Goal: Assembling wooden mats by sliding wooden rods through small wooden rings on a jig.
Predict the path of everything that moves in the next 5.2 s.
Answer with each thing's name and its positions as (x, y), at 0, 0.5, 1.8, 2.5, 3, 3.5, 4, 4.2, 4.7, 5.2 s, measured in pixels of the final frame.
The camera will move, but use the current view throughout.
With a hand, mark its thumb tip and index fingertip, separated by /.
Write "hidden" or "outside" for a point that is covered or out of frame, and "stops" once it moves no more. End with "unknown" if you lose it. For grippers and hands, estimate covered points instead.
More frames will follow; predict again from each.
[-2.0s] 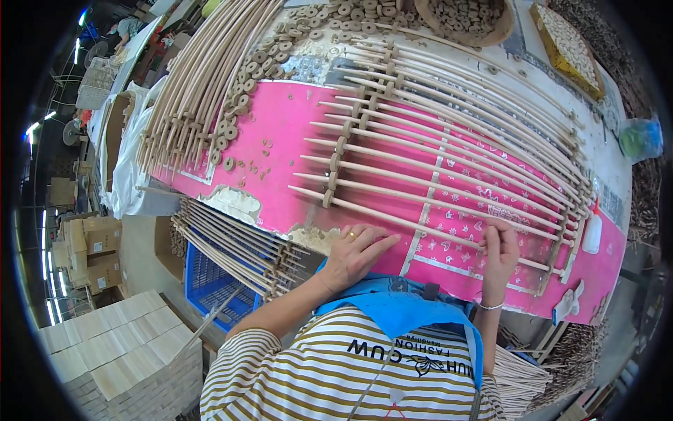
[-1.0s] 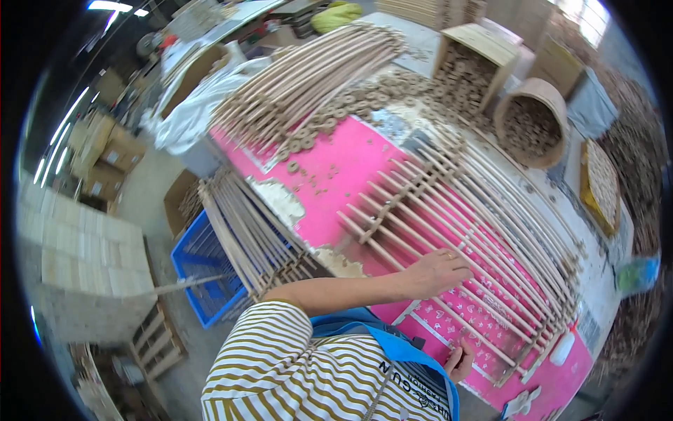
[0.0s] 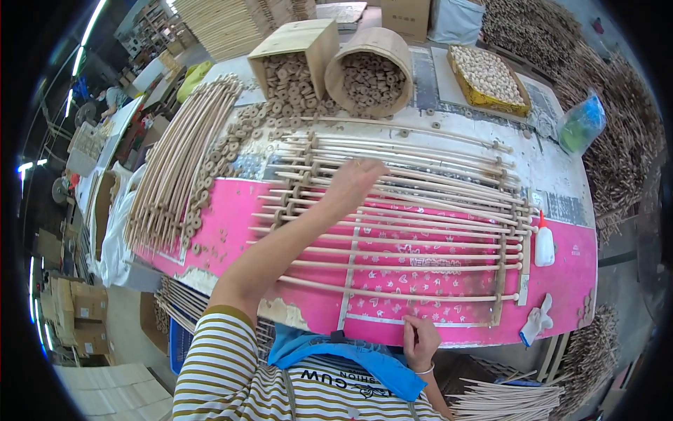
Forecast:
pair of wooden rods with rings: (405, 133) (405, 133) (403, 142) (394, 127) (143, 255) (190, 369) (211, 351) (208, 342) hidden hidden
left hand: (369, 180)/(382, 172) (384, 155)/(388, 147) (371, 147)/(377, 137) (364, 131)/(366, 123) (152, 291)/(147, 287) (208, 376)/(208, 378) (218, 353)/(220, 353) (219, 351)/(219, 353) (189, 282)/(185, 275) (360, 164)/(368, 150)
right hand: (406, 324)/(407, 319) (399, 331)/(401, 325) (391, 331)/(395, 324) (396, 329)/(398, 323) (416, 314)/(413, 309) (440, 296)/(440, 285) (435, 308)/(436, 298) (427, 314)/(427, 305) (411, 318)/(412, 313) (398, 325)/(399, 319)

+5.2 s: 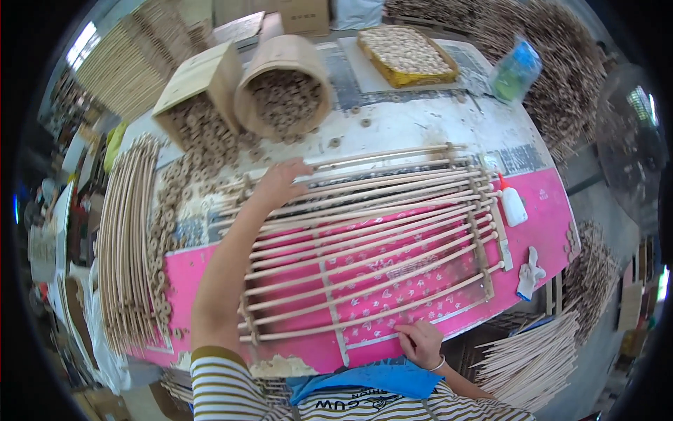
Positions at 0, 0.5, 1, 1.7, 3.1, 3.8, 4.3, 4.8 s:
pair of wooden rods with rings: (342, 164) (340, 172) (221, 192) outside hidden hidden hidden outside
pair of wooden rods with rings: (347, 186) (347, 186) (347, 186) (347, 186) (347, 186) (355, 191) (327, 204) (180, 420)
left hand: (304, 189)/(307, 173) (306, 185)/(309, 177) (190, 264)/(185, 255) outside (271, 281)/(267, 264) (320, 224)/(326, 213) (288, 238)/(289, 226) outside
right hand: (400, 334)/(399, 328) (396, 339)/(397, 333) (404, 325)/(402, 321) (420, 295)/(421, 289) (408, 322)/(406, 321) (397, 332)/(396, 327) (394, 329)/(392, 325) (413, 305)/(411, 299)

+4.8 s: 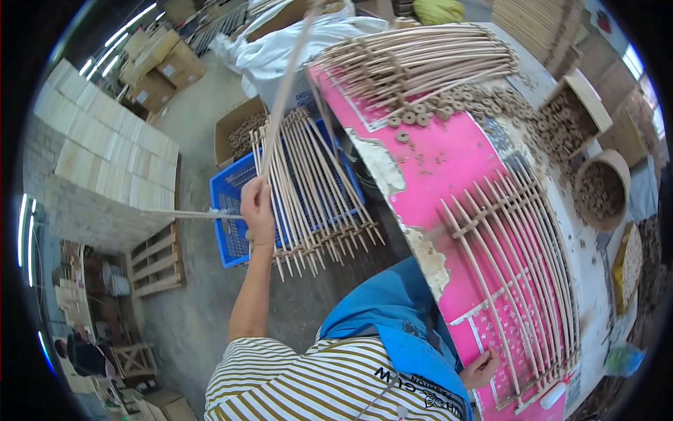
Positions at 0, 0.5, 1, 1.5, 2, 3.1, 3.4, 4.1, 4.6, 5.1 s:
pair of wooden rods with rings: (270, 142) (252, 198) (260, 200) (266, 196) hidden hidden hidden hidden hidden hidden
pair of wooden rods with rings: (573, 259) (573, 259) (573, 259) (573, 259) (573, 259) (568, 273) (574, 255) (275, 110) (248, 202) (257, 195)
left hand: (270, 188)/(267, 179) (258, 222)/(254, 220) (267, 221)/(259, 211) (271, 216)/(263, 205) (441, 202)/(448, 193) (540, 235)/(546, 231) (548, 228)/(553, 221) (257, 167)/(252, 161) (257, 228)/(253, 229) (259, 225)/(256, 222)
right hand: (488, 352)/(491, 348) (500, 357)/(500, 355) (502, 359)/(501, 358) (494, 357)/(493, 356) (480, 356)/(482, 355) (468, 350)/(476, 345) (470, 348)/(477, 344) (490, 348)/(494, 344) (500, 354)/(503, 349) (493, 352)/(496, 348)

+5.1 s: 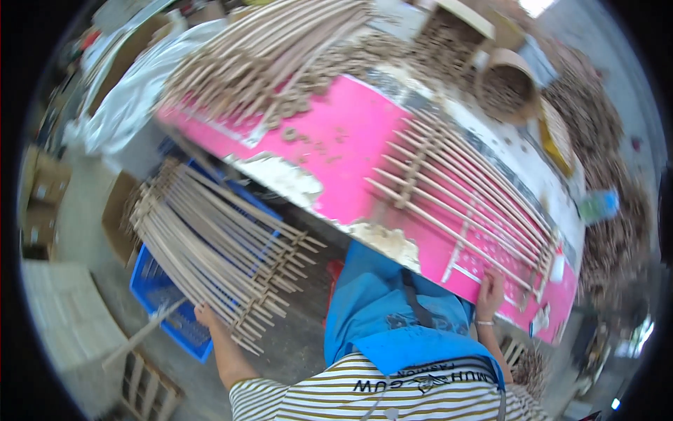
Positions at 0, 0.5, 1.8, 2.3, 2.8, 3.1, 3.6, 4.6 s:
pair of wooden rods with rings: (491, 183) (491, 183) (496, 185) (502, 163) (163, 197) (151, 310) (184, 294) hidden
left hand: (205, 299)/(200, 298) (271, 194)/(265, 179) (466, 163)/(487, 161) (471, 147)/(491, 140) (179, 250)/(154, 205) (177, 331)/(154, 318) (208, 309)/(190, 307) (390, 198)/(394, 186)
right hand: (488, 277)/(488, 272) (481, 283)/(482, 278) (472, 285)/(477, 280) (477, 283)/(479, 279) (482, 277)/(482, 271) (489, 272)/(488, 267) (499, 271)/(498, 267) (480, 283)/(480, 280)

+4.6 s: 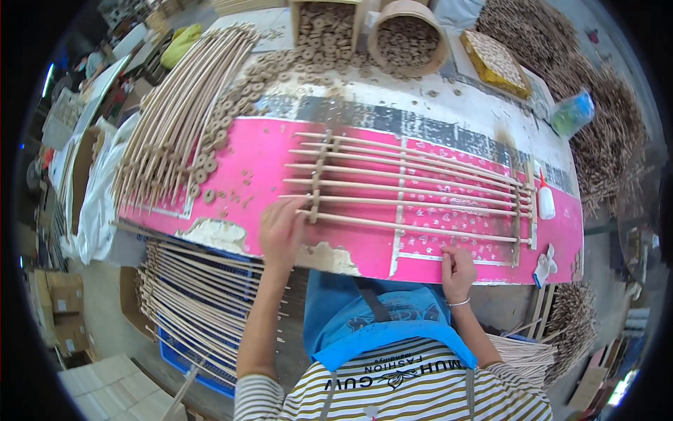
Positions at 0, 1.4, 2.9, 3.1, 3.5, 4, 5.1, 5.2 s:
pair of wooden rods with rings: (421, 158) (426, 164) (165, 359) (196, 369) (202, 363) hidden hidden hidden
pair of wooden rods with rings: (415, 187) (415, 187) (415, 187) (415, 187) (415, 187) (415, 187) (419, 154) (419, 151)
left hand: (299, 216)/(298, 204) (384, 167)/(407, 147) (192, 376)/(169, 373) (214, 375)/(196, 376) (223, 372)/(208, 371) (216, 278)/(207, 269) (366, 149)/(376, 144) (364, 146)/(373, 141)
right hand: (447, 254)/(446, 252) (435, 259)/(437, 253) (455, 240)/(454, 233) (462, 235)/(461, 229) (458, 239)/(456, 236) (451, 252)/(451, 250) (440, 257)/(441, 251) (439, 256)/(440, 251)

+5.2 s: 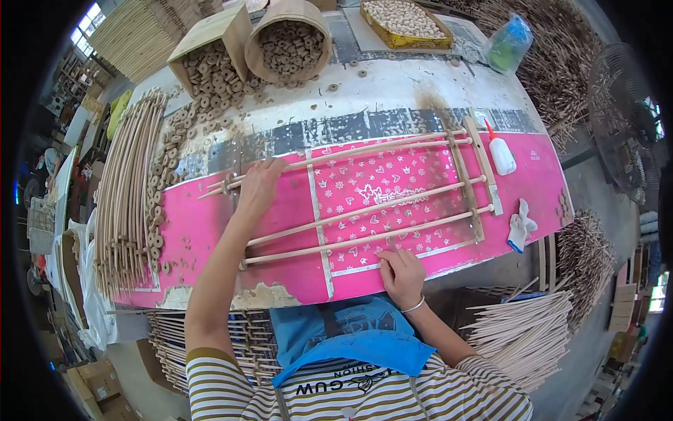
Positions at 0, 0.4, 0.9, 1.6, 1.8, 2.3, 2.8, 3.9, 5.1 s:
pair of wooden rods with rings: (331, 158) (312, 168) (152, 374) (228, 386) (224, 397) hidden hidden hidden hidden
pair of wooden rods with rings: (357, 226) (357, 226) (357, 226) (357, 226) (357, 226) (348, 224) (359, 223) (200, 405) hidden
white work glove with blue cuff: (520, 225) (520, 225) (520, 225) (520, 225) (520, 225) (520, 225) (520, 225) hidden (489, 231)
left hand: (276, 175)/(283, 166) (277, 180)/(283, 170) (170, 386)/(166, 380) (243, 388)/(243, 387) (241, 388)/(237, 390) (295, 272)/(295, 251) (317, 247)/(320, 237) (228, 414)/(225, 414) (211, 306)/(204, 295)
right hand: (385, 260)/(383, 255) (385, 260)/(384, 256) (399, 241)/(398, 234) (406, 235)/(403, 224) (399, 242)/(396, 234) (386, 255)/(384, 248) (382, 260)/(382, 254) (404, 234)/(400, 228) (487, 232)/(498, 216)

